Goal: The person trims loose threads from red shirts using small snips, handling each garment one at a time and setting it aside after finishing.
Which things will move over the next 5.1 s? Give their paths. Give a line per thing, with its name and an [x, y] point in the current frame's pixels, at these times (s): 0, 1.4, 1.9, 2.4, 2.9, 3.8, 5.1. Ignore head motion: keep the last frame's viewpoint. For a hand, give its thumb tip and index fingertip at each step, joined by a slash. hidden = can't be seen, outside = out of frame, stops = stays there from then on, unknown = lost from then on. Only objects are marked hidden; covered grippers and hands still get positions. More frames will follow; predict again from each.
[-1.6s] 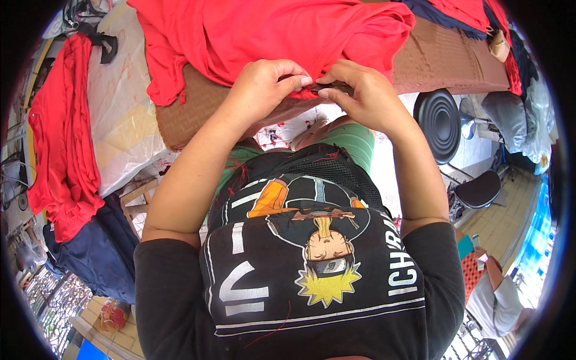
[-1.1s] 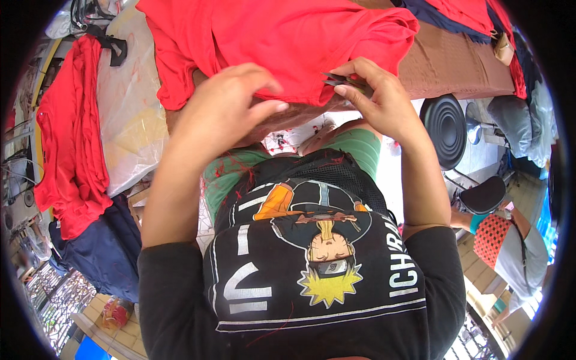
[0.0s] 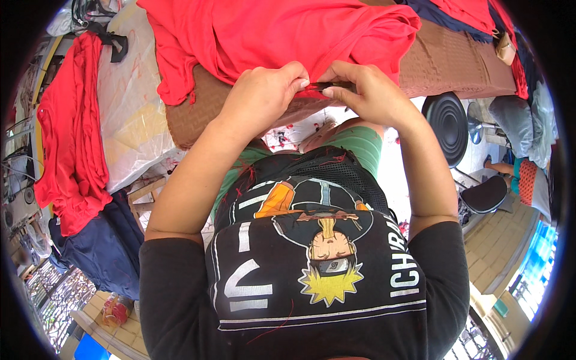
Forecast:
small thread snips with white loop: [333, 86] [322, 78] [326, 83] [318, 83] [329, 85] [351, 88] [319, 88]
red shirt: [284, 40] [281, 47] [281, 45] [281, 45] [268, 47] [275, 42] [284, 36]
left hand: [304, 85]/[298, 79] [287, 91]/[284, 83] [292, 74]/[289, 75] [291, 72]/[289, 73] [208, 79]/[208, 103] [260, 106]/[259, 99] [277, 74]/[288, 73]
right hand: [328, 91]/[325, 82] [316, 83]/[313, 74] [319, 87]/[313, 80] [317, 88]/[312, 77] [419, 268]/[387, 263] [352, 97]/[336, 80] [315, 94]/[314, 83]

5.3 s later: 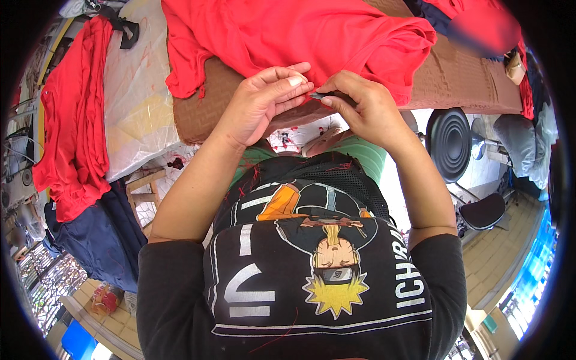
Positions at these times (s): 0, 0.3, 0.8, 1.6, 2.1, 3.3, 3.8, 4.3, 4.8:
small thread snips with white loop: [331, 94] [367, 82] [361, 75] [363, 68] [363, 70] [461, 84] [438, 85] [423, 82] [410, 80]
red shirt: [301, 38] [300, 44] [298, 35] [277, 7] [286, 9] outside [300, 8] [285, 10] [281, 36]
left hand: [290, 77]/[304, 82] [237, 103]/[246, 112] [276, 112]/[264, 94] [202, 75]/[192, 73] [258, 60]/[251, 28] [309, 1]/outside [222, 155]/[227, 139] [381, 22]/[358, 11] [196, 86]/[199, 73]
right hand: [330, 99]/[326, 89] [366, 93]/[365, 73] [332, 81]/[336, 74] [343, 70]/[348, 73] [339, 73]/[343, 73] [418, 66]/[416, 59] [410, 70]/[408, 67] [400, 66]/[406, 64] [392, 73]/[405, 54]

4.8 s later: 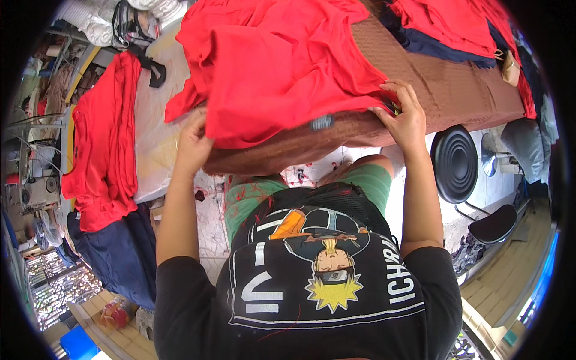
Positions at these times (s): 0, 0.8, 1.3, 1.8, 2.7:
small thread snips with white loop: [393, 107] [450, 99] [453, 94] hidden [417, 87]
red shirt: [279, 85] [297, 69] [286, 77] [523, 181] [264, 56]
left hand: [216, 127]/[218, 116] [150, 98]/[173, 79] [135, 99]/[190, 64] unknown
right hand: [380, 103]/[388, 84] [454, 81]/[448, 72] [457, 81]/[450, 71] unknown

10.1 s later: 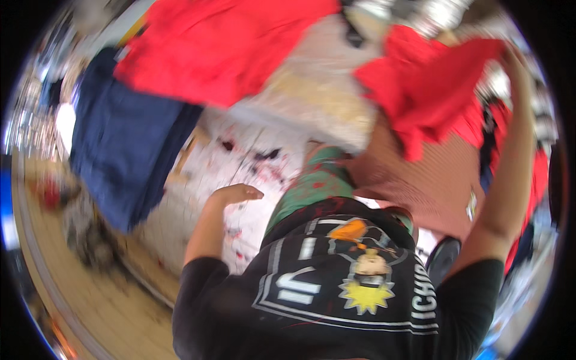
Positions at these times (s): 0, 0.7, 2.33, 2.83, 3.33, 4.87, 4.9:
small thread snips with white loop: [472, 205] [472, 205] [472, 205] [472, 205] [472, 205] [486, 202] [488, 201]
red shirt: [441, 90] [512, 175] [488, 196] [480, 273] [447, 262] stops
red shirt: hidden hidden hidden [489, 147] [489, 147] [477, 135] [473, 131]
left hand: [259, 199]/[262, 196] outside unknown
right hand: [511, 43]/[511, 38] [457, 358]/[463, 352] unknown

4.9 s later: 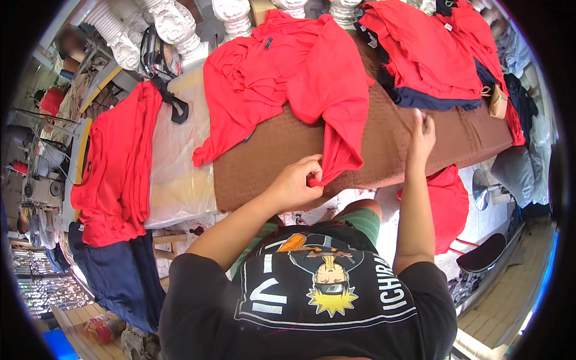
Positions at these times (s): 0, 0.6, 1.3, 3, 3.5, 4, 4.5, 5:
small thread snips with white loop: [426, 128] [475, 58] [265, 255] hidden [448, 152] [402, 152] [372, 179] [377, 170]
red shirt: [329, 83] [361, 53] [230, 81] outside [307, 126] [298, 131] [274, 126] [282, 135]
left hand: [322, 184]/[316, 177] [262, 101]/[262, 73] outside [57, 41]/[68, 33] [245, 138]/[240, 124] [329, 172]/[329, 167] [222, 127]/[221, 124] [221, 138]/[223, 132]
right hand: [415, 113]/[412, 119] [472, 24]/[466, 44] [276, 264]/[259, 247] unknown

